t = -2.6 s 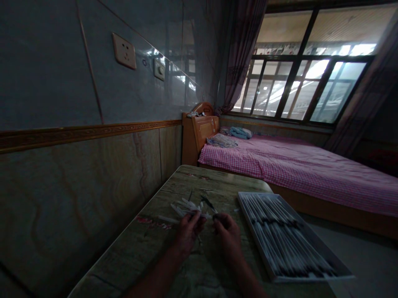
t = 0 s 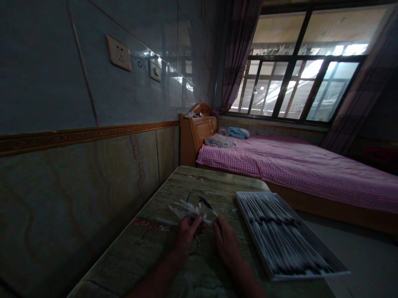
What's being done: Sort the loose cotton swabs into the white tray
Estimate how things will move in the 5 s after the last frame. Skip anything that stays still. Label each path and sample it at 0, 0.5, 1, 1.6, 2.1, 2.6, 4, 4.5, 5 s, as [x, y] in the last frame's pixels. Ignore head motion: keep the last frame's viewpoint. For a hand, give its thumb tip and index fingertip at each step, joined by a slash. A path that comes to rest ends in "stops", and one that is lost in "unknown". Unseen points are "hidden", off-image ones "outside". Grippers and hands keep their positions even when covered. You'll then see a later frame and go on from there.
thin dark pen refill: hidden hidden hidden hidden hidden hidden hidden [209, 214] [217, 221]
left hand: [203, 217]/[199, 218] [204, 218]/[200, 219] [204, 217]/[200, 218] [205, 218]/[201, 220] [204, 215]/[201, 215] [202, 215]/[200, 215] [179, 206]/[180, 205] [181, 206]/[181, 205] [170, 206]/[171, 203]
right hand: [216, 224]/[213, 230] [216, 221]/[214, 233] [215, 221]/[213, 231] [215, 225]/[210, 230] [215, 222]/[212, 227] [254, 216]/[254, 224] [214, 210]/[211, 210] [218, 221]/[217, 221] [223, 215]/[222, 219]

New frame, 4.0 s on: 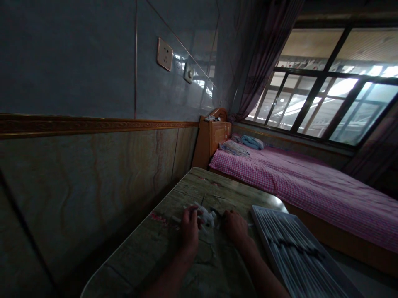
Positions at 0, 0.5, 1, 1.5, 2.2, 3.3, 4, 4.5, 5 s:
translucent white pen barrel: hidden hidden hidden hidden [190, 210] [195, 213] [193, 210] [195, 213] [201, 214]
thin dark pen refill: hidden [223, 223] [232, 232] [234, 232] [209, 229] [211, 227] hidden hidden hidden
left hand: [197, 209]/[196, 208] [198, 209]/[197, 208] [187, 207]/[188, 204] [185, 228]/[188, 221] [189, 208]/[189, 206] [193, 207]/[193, 208] [188, 207]/[189, 208] [193, 211]/[194, 210] [200, 214]/[199, 213]
right hand: [229, 220]/[224, 218] [232, 232]/[230, 231] [240, 228]/[237, 231] [241, 227]/[236, 227] [219, 239]/[215, 243] [223, 238]/[218, 241] [220, 238]/[214, 225] [216, 235]/[209, 227] [219, 231]/[215, 229]

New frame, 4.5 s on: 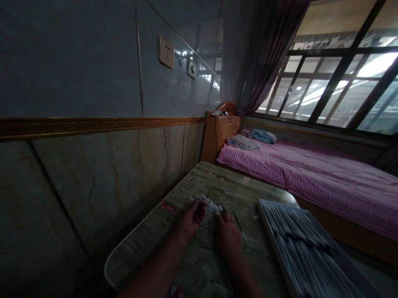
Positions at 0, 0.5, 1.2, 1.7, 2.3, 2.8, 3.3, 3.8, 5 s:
translucent white pen barrel: [200, 204] [207, 204] [214, 210] [213, 210] [214, 212] [217, 216] [218, 217] [218, 216] [214, 213]
left hand: [199, 202]/[199, 200] [205, 204]/[204, 204] [213, 209]/[210, 209] [212, 209]/[208, 208] [215, 209]/[209, 209] [216, 213]/[210, 212] [215, 213]/[210, 212] [216, 212]/[210, 212] [221, 217]/[215, 215]
right hand: [221, 224]/[214, 217] [224, 221]/[220, 219] [230, 216]/[228, 214] [229, 217]/[228, 214] [230, 218]/[227, 217] [230, 224]/[224, 224] [230, 221]/[225, 226] [229, 221]/[223, 228] [225, 220]/[221, 229]

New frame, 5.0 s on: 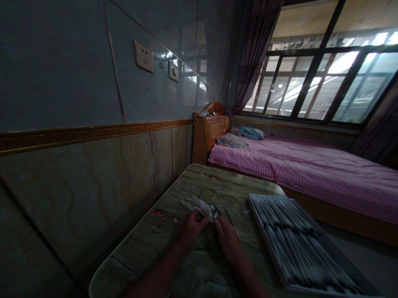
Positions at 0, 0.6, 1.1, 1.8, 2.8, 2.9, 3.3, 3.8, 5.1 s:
translucent white pen barrel: [205, 214] [187, 207] [203, 210] [214, 216] [214, 219] [214, 219] [216, 219] [202, 209] [314, 260]
left hand: [211, 217]/[206, 216] [190, 202]/[191, 205] [200, 214]/[205, 211] [207, 221]/[211, 220] [207, 223]/[211, 223] [206, 223]/[210, 223] [205, 223]/[210, 221] [204, 208]/[207, 207] [203, 207]/[202, 206]
right hand: [217, 219]/[213, 229] [225, 224]/[217, 213] [217, 225]/[213, 226] [228, 211]/[225, 215] [222, 214]/[221, 219] [222, 214]/[222, 221] [222, 212]/[222, 220] [209, 215]/[209, 210] [321, 261]/[319, 265]

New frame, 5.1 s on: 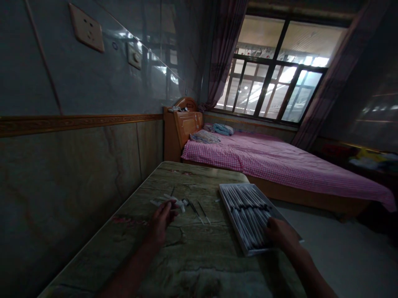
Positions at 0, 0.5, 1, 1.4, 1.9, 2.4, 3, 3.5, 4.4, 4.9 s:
translucent white pen barrel: hidden hidden [173, 199] [177, 201] [171, 209] [168, 206] [164, 206] [165, 207] [168, 205] [169, 204]
thin dark pen refill: [203, 212] [203, 212] [203, 212] [203, 212] [203, 212] [203, 215] [187, 212] [186, 214] hidden hidden
left hand: [174, 203]/[174, 202] [163, 202]/[167, 204] [161, 203]/[166, 204] [172, 203]/[174, 204] [171, 202]/[173, 207] [170, 203]/[169, 204] [161, 204]/[162, 205] [162, 204]/[163, 205] [167, 202]/[166, 203] [167, 201]/[166, 203]
right hand: [270, 227]/[269, 230] [203, 218]/[201, 217] [183, 206]/[183, 204] [187, 211]/[186, 214] [209, 217]/[207, 217] [211, 223]/[208, 222] [198, 222]/[195, 221] [198, 221]/[195, 222] [198, 204]/[194, 206] [191, 205]/[189, 206]

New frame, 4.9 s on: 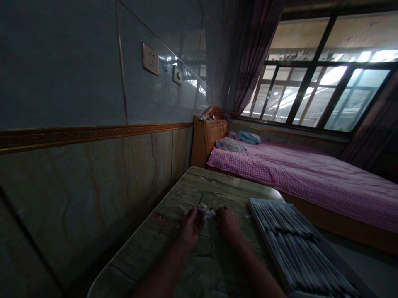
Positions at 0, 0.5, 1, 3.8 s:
translucent white pen barrel: [200, 211] [206, 213] [212, 221] [208, 221]
left hand: [198, 208]/[198, 210] [206, 211]/[204, 212] [212, 217]/[209, 217] [217, 222]/[213, 223]
right hand: [219, 216]/[218, 217] [223, 220]/[220, 221] [224, 226]/[224, 224] [222, 230]/[218, 238]

